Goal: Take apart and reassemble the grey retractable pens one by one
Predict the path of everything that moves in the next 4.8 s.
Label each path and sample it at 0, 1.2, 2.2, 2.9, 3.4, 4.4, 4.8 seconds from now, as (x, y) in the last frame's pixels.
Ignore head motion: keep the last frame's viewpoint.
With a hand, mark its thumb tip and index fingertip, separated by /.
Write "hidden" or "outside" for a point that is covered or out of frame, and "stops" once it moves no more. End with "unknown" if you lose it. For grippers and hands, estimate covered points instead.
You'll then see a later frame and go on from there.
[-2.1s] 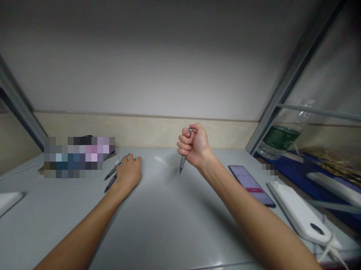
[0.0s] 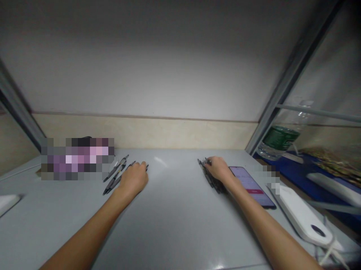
grey retractable pen: (138, 173) (162, 168) (174, 170) (176, 174) (175, 168) (176, 163) (175, 163)
left hand: (143, 171)/(143, 170) (162, 168)/(164, 169) (168, 172)/(164, 175) (170, 175)/(164, 185) (164, 165)/(161, 176) (163, 161)/(159, 163) (163, 161)/(159, 163)
right hand: (206, 164)/(207, 164) (189, 168)/(187, 159) (184, 167)/(185, 179) (186, 172)/(182, 173) (186, 169)/(183, 172) (190, 164)/(190, 164) (189, 164)/(188, 166)

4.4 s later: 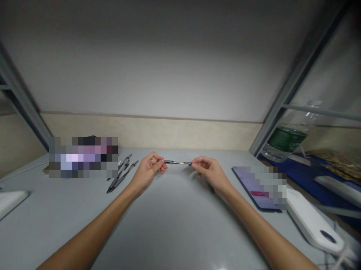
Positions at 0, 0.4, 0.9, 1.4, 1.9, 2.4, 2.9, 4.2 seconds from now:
grey retractable pen: (178, 163) (178, 163) (179, 161) (176, 160) (176, 155) (177, 156) (177, 154) (180, 162)
left hand: (165, 161)/(162, 162) (165, 161)/(162, 163) (165, 160)/(162, 164) (160, 154)/(159, 164) (158, 154)/(156, 155) (159, 155)/(157, 156) (160, 155)/(159, 157) (166, 163)/(162, 162)
right hand: (193, 164)/(192, 165) (192, 165)/(191, 166) (192, 165)/(190, 160) (194, 165)/(192, 159) (201, 159)/(200, 153) (199, 160)/(198, 155) (201, 159)/(199, 154) (195, 163)/(191, 164)

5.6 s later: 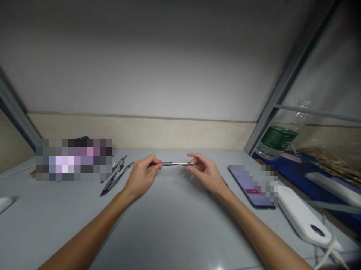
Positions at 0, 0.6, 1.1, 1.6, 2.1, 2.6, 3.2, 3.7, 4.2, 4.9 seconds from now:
grey retractable pen: (177, 164) (201, 158) (196, 157) (197, 159) (188, 160) (191, 162) (196, 165) hidden hidden hidden
grey retractable pen: (119, 177) (119, 177) (124, 176) (126, 175) (132, 172) (163, 172) (172, 174) (175, 166) (173, 164) (172, 161)
left hand: (161, 165)/(160, 168) (173, 177)/(172, 174) (130, 168)/(131, 165) (131, 171)/(136, 166) (133, 171)/(134, 173) (163, 170)/(166, 170) (164, 172)/(161, 175) (165, 171)/(166, 170) (160, 161)/(160, 164) (159, 160)/(156, 162)
right hand: (189, 166)/(187, 165) (203, 148)/(200, 147) (201, 135)/(204, 144) (201, 134)/(204, 144) (185, 150)/(182, 148) (184, 165)/(184, 162) (178, 172)/(180, 184) (183, 168)/(179, 170) (184, 165)/(181, 165) (186, 162)/(185, 165)

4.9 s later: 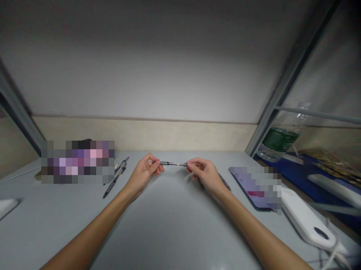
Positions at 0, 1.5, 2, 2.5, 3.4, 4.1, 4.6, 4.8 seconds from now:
grey retractable pen: (175, 164) (176, 165) (178, 165) (177, 166) (178, 168) (191, 159) (183, 162) (184, 158)
left hand: (161, 162)/(158, 164) (161, 162)/(156, 165) (163, 165)/(158, 167) (164, 166)/(158, 168) (163, 168)/(161, 172) (167, 174)/(165, 169) (136, 162)/(128, 161) (129, 166)/(126, 162)
right hand: (188, 164)/(187, 167) (187, 169)/(185, 165) (189, 167)/(187, 167) (190, 166)/(189, 172) (188, 167)/(190, 173) (197, 132)/(193, 143) (187, 131)/(191, 143) (189, 129)/(191, 142)

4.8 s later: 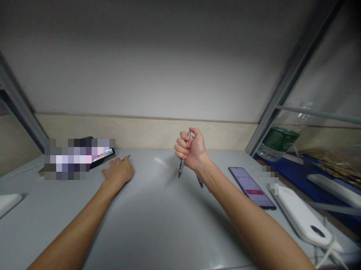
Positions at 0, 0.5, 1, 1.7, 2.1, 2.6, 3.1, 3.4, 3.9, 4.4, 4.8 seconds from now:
grey retractable pen: (184, 156) (185, 154) (184, 159) hidden hidden (193, 181) stops
grey retractable pen: (118, 168) hidden hidden (134, 170) (158, 169) (177, 167) (178, 171) (177, 173) (177, 176) (176, 166) (177, 165)
left hand: (130, 164)/(127, 160) (125, 169)/(127, 162) (128, 171)/(133, 162) (136, 173)/(141, 167) (158, 171)/(166, 165) (167, 169)/(168, 167) (164, 169)/(163, 173) (163, 171)/(163, 173) (160, 171)/(166, 174) (166, 168)/(167, 168) (162, 164)/(164, 168)
right hand: (189, 128)/(191, 140) (191, 126)/(191, 140) (183, 143)/(178, 145) (184, 168)/(186, 162) (176, 175)/(174, 165) (186, 163)/(186, 173) (185, 168)/(186, 178) (184, 173)/(186, 183) (183, 180)/(187, 190) (185, 170)/(182, 169) (186, 168)/(184, 167)

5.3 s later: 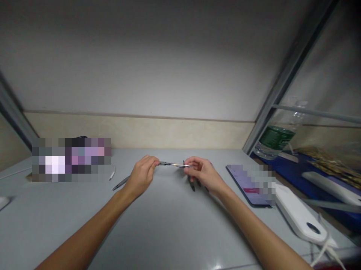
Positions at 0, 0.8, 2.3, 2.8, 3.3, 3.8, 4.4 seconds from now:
right hand: (184, 167)/(184, 167) (184, 168)/(183, 164) (184, 168)/(183, 165) (185, 168)/(184, 166) (186, 166)/(184, 169) (186, 166)/(184, 171) (186, 164)/(191, 176)

